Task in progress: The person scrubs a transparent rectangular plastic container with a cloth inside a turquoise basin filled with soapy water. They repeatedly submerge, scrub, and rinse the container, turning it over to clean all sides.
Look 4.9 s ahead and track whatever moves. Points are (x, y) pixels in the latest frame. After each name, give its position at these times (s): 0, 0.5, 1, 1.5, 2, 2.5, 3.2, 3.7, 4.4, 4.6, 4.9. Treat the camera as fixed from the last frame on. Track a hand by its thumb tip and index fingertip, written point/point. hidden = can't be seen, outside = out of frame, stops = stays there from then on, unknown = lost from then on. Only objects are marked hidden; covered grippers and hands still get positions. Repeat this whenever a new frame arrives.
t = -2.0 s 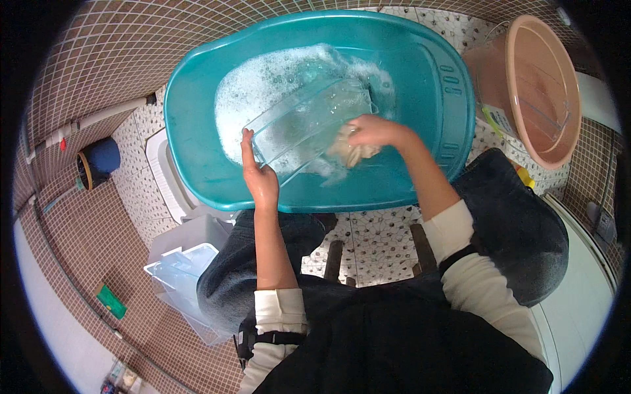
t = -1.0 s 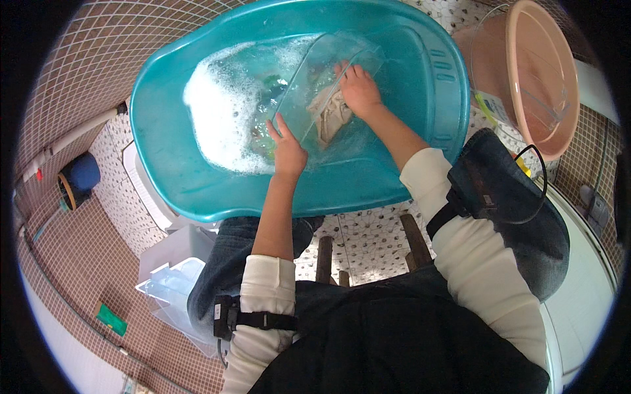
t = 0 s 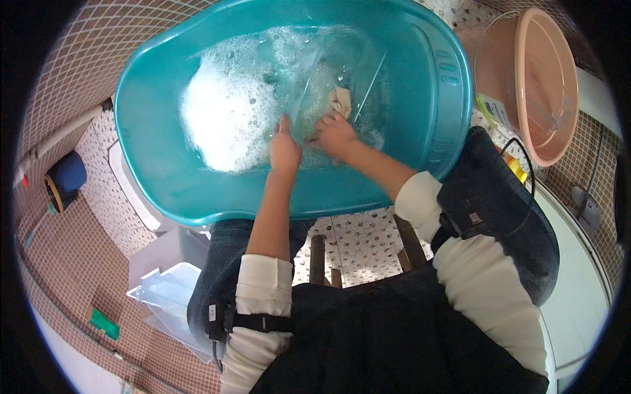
transparent rectangular plastic container: (337, 87) (342, 96) (333, 108) (334, 111) (336, 107) (336, 106) (334, 102) (330, 114) (330, 112) (330, 110) (319, 121)
beige cloth: (338, 104) (340, 124) (348, 106) (314, 143) (312, 141) (309, 146) (315, 129) (343, 111) (322, 122) stops
left hand: (295, 144)/(284, 115) (297, 148)/(290, 116) (278, 151)/(276, 119) (282, 148)/(277, 118) (283, 143)/(275, 119) (285, 145)/(277, 120) (286, 150)/(273, 119) (286, 146)/(275, 120) (280, 147)/(267, 121) (285, 146)/(268, 120) (278, 147)/(262, 117)
right hand: (327, 149)/(321, 138) (341, 144)/(333, 137) (324, 139)/(326, 126) (296, 171)/(290, 165) (298, 171)/(295, 160) (302, 183)/(299, 171) (301, 164)/(301, 156) (346, 106)/(356, 89) (297, 160)/(301, 148) (299, 159)/(302, 148) (298, 153)/(299, 137)

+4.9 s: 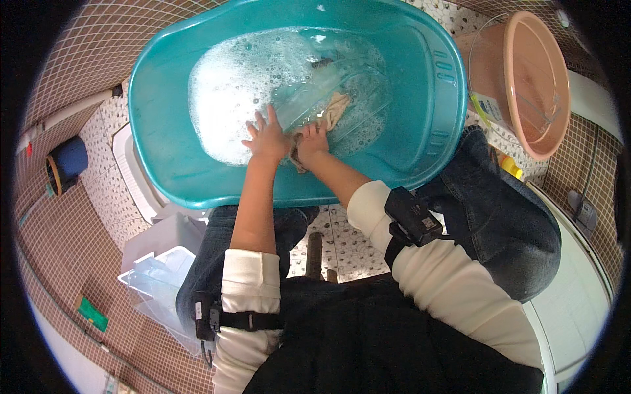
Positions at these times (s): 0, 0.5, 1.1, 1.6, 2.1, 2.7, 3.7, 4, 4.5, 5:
transparent rectangular plastic container: (330, 106) (330, 106) (330, 106) (330, 106) (330, 106) (310, 110) (313, 127) (315, 127) (324, 131) (317, 129)
beige cloth: (328, 116) (313, 140) (313, 140) (313, 140) (313, 140) (313, 140) (331, 124) (301, 128) (357, 117) (320, 125)
left hand: (282, 138)/(269, 108) (289, 22)/outside (397, 314)/outside (479, 285)/(490, 262) (582, 223)/(588, 207) (273, 134)/(258, 140) (262, 135)/(254, 123) (264, 134)/(257, 123) (265, 132)/(259, 121) (260, 129)/(256, 120)
right hand: (300, 147)/(301, 133) (266, 189)/(261, 167) (333, 108)/(314, 80) unknown

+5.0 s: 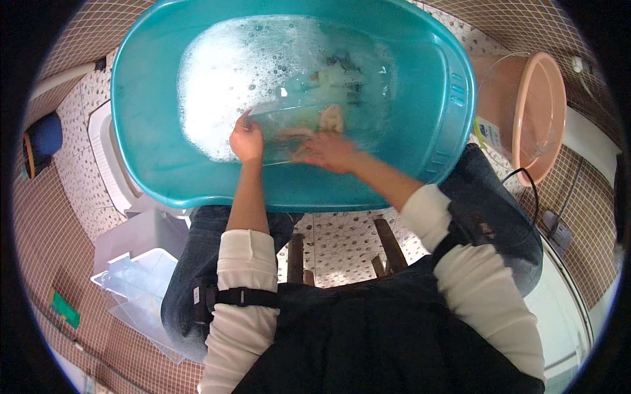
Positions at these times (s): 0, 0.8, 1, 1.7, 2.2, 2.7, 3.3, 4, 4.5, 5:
transparent rectangular plastic container: (311, 128) (268, 110) (272, 105) (289, 84) (289, 92) (317, 90) (327, 88) (327, 86) (356, 94) (355, 96)
beige cloth: (320, 126) (299, 126) (303, 131) (296, 148) (294, 131) (305, 138) (307, 133) (311, 126) (318, 126) (322, 124)
left hand: (253, 123)/(249, 112) (270, 132)/(264, 124) (274, 132)/(266, 123) (271, 116)/(263, 93) (272, 110)/(262, 91) (285, 110)/(277, 91) (286, 112)/(283, 84) (305, 118)/(294, 96) (301, 132)/(307, 108) (301, 130)/(308, 105)
right hand: (307, 162)/(304, 145) (283, 164)/(286, 135) (301, 175)/(295, 145) (309, 161)/(309, 152) (291, 153)/(288, 145) (292, 159)/(288, 147) (283, 154)/(284, 138) (316, 141)/(320, 133) (323, 148)/(328, 139) (328, 133)/(327, 124)

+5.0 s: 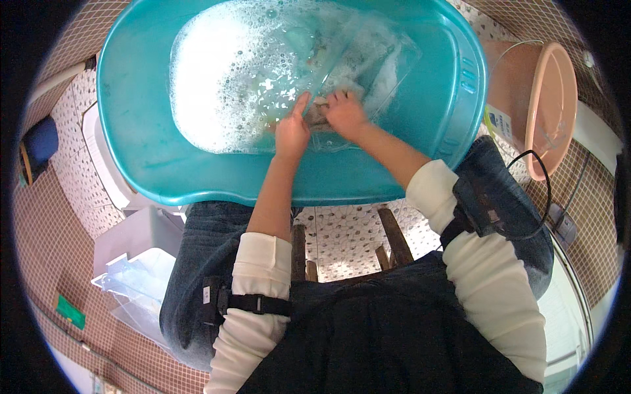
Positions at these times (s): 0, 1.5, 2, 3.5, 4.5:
transparent rectangular plastic container: (357, 81) (357, 86) (358, 86) (365, 80) (336, 87)
beige cloth: (321, 110) (337, 100) (356, 75) (356, 78) (366, 82)
left hand: (300, 118)/(306, 91) (297, 125)/(303, 99) (296, 125)/(300, 99) (305, 125)/(310, 100) (266, 106)/(276, 81)
right hand: (329, 120)/(327, 111) (327, 137)/(322, 123) (348, 112)/(351, 95) (359, 113)/(356, 107) (398, 95)/(397, 90)

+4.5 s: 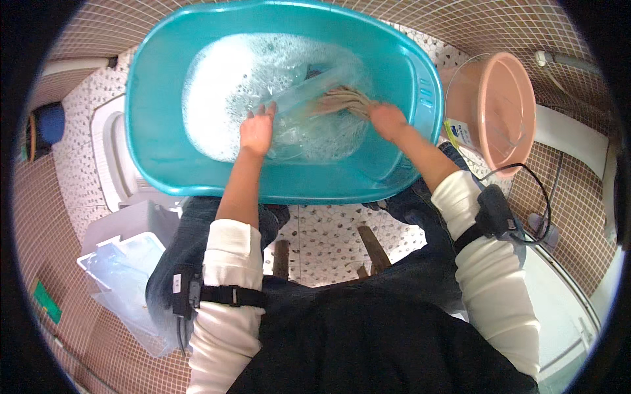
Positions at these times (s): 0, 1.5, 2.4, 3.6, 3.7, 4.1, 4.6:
transparent rectangular plastic container: (320, 110) (186, 35) (197, 31) (222, 54) (219, 54) (238, 38) (233, 24)
beige cloth: (343, 101) (326, 155) (326, 155) (259, 109) (266, 102) (263, 97) (276, 99)
left hand: (263, 123)/(273, 103) (132, 105)/(135, 85) (190, 106)/(160, 76) (230, 122)/(188, 94) (230, 123)/(186, 92) (223, 118)/(181, 73) (226, 116)/(186, 61)
right hand: (371, 117)/(371, 114) (350, 61)/(329, 54) (314, 104)/(296, 109) (282, 175)/(260, 121) (299, 162)/(273, 122) (289, 136)/(280, 123) (307, 137)/(298, 123)

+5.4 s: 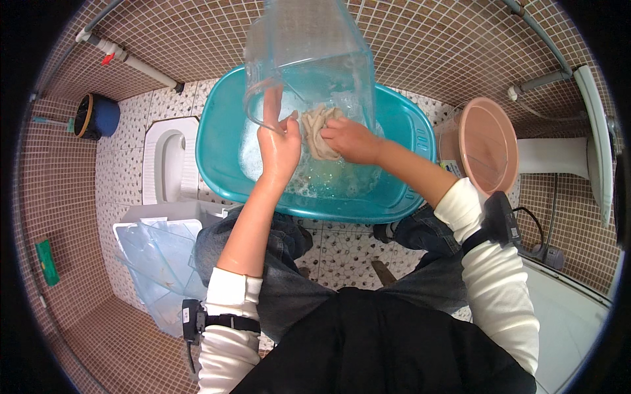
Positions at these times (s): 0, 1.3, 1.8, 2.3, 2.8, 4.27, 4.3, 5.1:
transparent rectangular plastic container: (311, 71) (318, 63) (312, 64) (371, 88) (382, 67) (352, 106) (353, 108) (380, 118)
beige cloth: (320, 132) (318, 129) (338, 146) (354, 131) (335, 143) (367, 166) (372, 157) (315, 152)
left hand: (291, 120)/(268, 82) (285, 121)/(261, 78) (276, 114)/(253, 79) (299, 119)/(291, 76) (314, 114)/(277, 83) (302, 128)/(285, 108) (303, 129)/(285, 109) (302, 126)/(295, 106)
right hand: (336, 150)/(329, 146) (327, 147)/(326, 122) (352, 157)/(346, 151) (337, 136)/(346, 121) (337, 124)/(340, 123) (364, 140)/(358, 141) (375, 134)/(367, 134) (317, 182)/(308, 148)

